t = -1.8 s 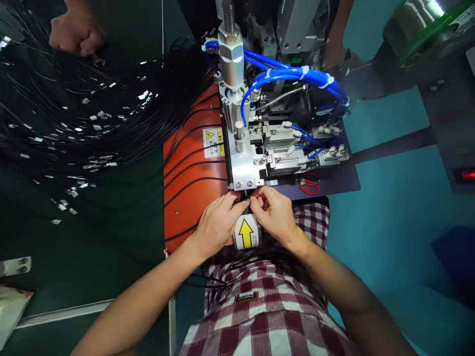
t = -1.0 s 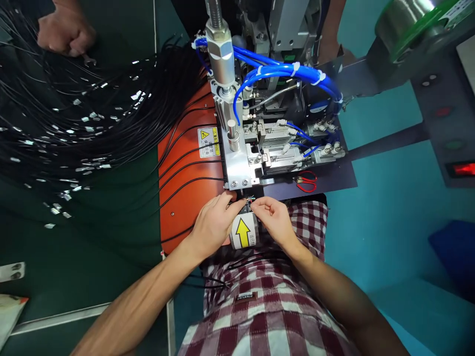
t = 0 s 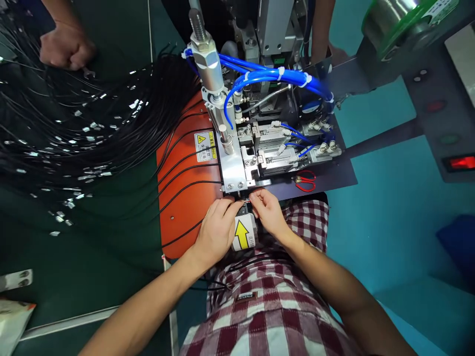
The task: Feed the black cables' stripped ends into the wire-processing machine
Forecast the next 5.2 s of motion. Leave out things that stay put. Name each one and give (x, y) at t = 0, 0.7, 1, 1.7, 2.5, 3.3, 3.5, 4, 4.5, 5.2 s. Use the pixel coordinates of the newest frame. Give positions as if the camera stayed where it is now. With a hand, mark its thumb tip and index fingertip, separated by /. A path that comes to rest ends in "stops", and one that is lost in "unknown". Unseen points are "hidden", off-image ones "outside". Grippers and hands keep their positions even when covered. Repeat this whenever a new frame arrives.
black cable with stripped end: (166, 244) (165, 246) (164, 249) (161, 228) (160, 218) stops
left hand: (230, 214)/(244, 202) (233, 214)/(245, 202) (236, 212)/(246, 200) (212, 228)/(217, 206) (194, 286)/(202, 280) (242, 248)/(246, 232) (249, 232)/(254, 235) (248, 232)/(248, 235) (242, 229)/(249, 235) (244, 228)/(247, 231)
right hand: (249, 193)/(251, 200) (249, 194)/(252, 202) (249, 194)/(251, 202) (251, 194)/(252, 201) (293, 209)/(289, 213) (252, 243)/(252, 234) (265, 229)/(263, 221) (259, 224)/(257, 226) (257, 220)/(257, 223) (258, 230)/(251, 224)

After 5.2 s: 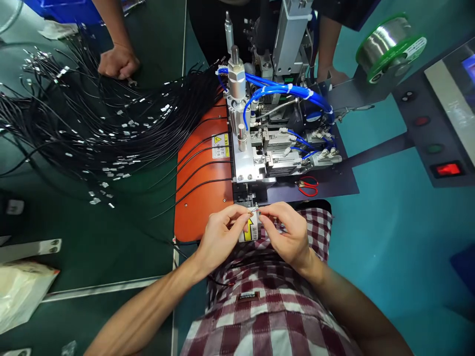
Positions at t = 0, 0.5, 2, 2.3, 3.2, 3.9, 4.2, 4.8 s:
black cable with stripped end: (179, 250) (179, 250) (180, 241) (180, 242) (183, 241) (184, 245) stops
left hand: (251, 214)/(253, 219) (250, 214)/(251, 207) (251, 214)/(250, 218) (252, 213)/(250, 215) (255, 218)/(253, 216) (254, 218)/(253, 220) (251, 213)/(248, 215) (249, 212)/(246, 215)
right hand: (263, 218)/(257, 212) (255, 217)/(255, 219) (245, 223)/(250, 227) (251, 223)/(255, 223) (262, 221)/(259, 220) (257, 210)/(257, 216) (253, 216)/(254, 219) (249, 213)/(249, 213)

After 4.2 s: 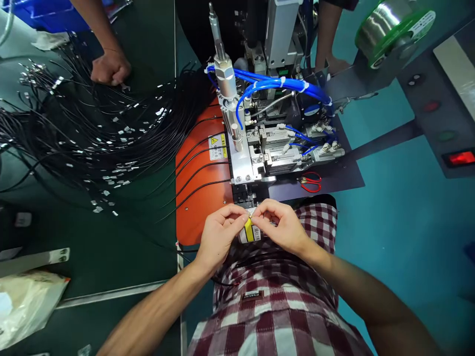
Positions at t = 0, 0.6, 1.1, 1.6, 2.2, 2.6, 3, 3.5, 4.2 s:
black cable with stripped end: (182, 250) (182, 251) (182, 251) (185, 251) (183, 236) stops
left hand: (251, 216)/(248, 217) (249, 214)/(246, 217) (250, 215)/(248, 215) (251, 213)/(249, 218) (243, 201)/(248, 199) (240, 208)/(251, 197) (241, 205)/(252, 196) (238, 211)/(251, 196) (237, 213)/(250, 197)
right hand: (253, 218)/(255, 220) (250, 215)/(250, 215) (250, 211)/(254, 217) (256, 214)/(258, 219) (257, 195)/(260, 201) stops

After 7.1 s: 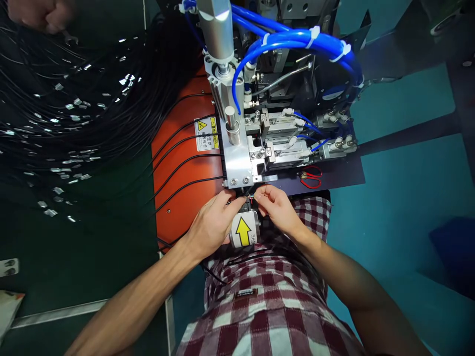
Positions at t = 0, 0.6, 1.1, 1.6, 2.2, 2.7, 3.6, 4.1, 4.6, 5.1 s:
black cable with stripped end: (163, 247) (160, 250) (158, 252) (156, 255) (158, 254) (159, 256) (155, 266) (154, 253) (150, 257) (145, 262)
black cable with stripped end: (165, 243) (165, 243) (165, 243) (165, 243) (165, 243) (165, 243) (165, 243) (165, 243) (161, 207) (154, 255)
left hand: (234, 213)/(249, 199) (233, 214)/(247, 199) (233, 214)/(247, 199) (232, 214)/(246, 200) (233, 215)/(246, 200) (231, 210)/(244, 198) (225, 218)/(238, 200) (212, 227)/(215, 202) (193, 196)/(209, 176) (155, 270)/(173, 263)
right hand: (253, 192)/(256, 200) (257, 193)/(257, 195) (257, 193)/(258, 198) (252, 194)/(253, 199) (253, 202)/(253, 207) (256, 198)/(257, 202) (253, 189)/(259, 202) (251, 189)/(257, 200) (294, 205)/(287, 207) (264, 253)/(257, 234)

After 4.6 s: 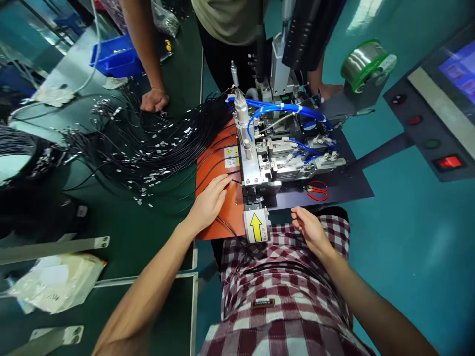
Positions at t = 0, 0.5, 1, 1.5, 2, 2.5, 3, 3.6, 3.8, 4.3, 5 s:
black cable with stripped end: (200, 202) (194, 232) (203, 237) (201, 259) (203, 251) (203, 250) (203, 249) stops
left hand: (221, 193)/(232, 181) (197, 235)/(210, 225) (229, 247)/(240, 240) (255, 237)/(260, 233) (265, 220)/(263, 229) (263, 218)/(263, 216) (265, 214)/(266, 210) (258, 209)/(256, 211) stops
right hand: (297, 206)/(293, 211) (270, 233)/(265, 221) (275, 221)/(272, 222) (260, 226)/(258, 222) (271, 220)/(270, 222) (264, 220)/(266, 222) (265, 215)/(264, 220) (261, 212)/(261, 213) stops

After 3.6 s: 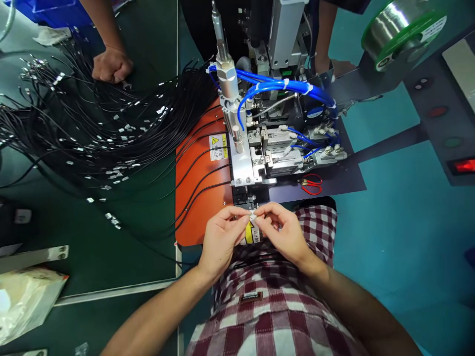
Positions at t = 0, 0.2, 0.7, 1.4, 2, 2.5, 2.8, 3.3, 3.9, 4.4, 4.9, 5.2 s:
black cable with stripped end: (183, 263) (182, 262) (183, 260) (183, 261) (183, 262) (184, 264) (184, 267) (182, 273) (181, 270) (180, 246) stops
left hand: (251, 216)/(248, 216) (251, 215)/(249, 217) (249, 215)/(248, 218) (252, 215)/(248, 219) (255, 221)/(251, 220) (255, 219)/(253, 219) (255, 221)/(251, 225) (255, 222)/(250, 226) (255, 227)/(253, 224) (236, 206)/(249, 199) stops
right hand: (254, 218)/(254, 217) (254, 216)/(255, 216) (250, 217)/(254, 220) (253, 218)/(254, 218) (255, 219)/(258, 223) (256, 217)/(258, 224) (258, 221)/(262, 228) (259, 226)/(258, 226) (262, 214)/(265, 221) (257, 193)/(260, 200) stops

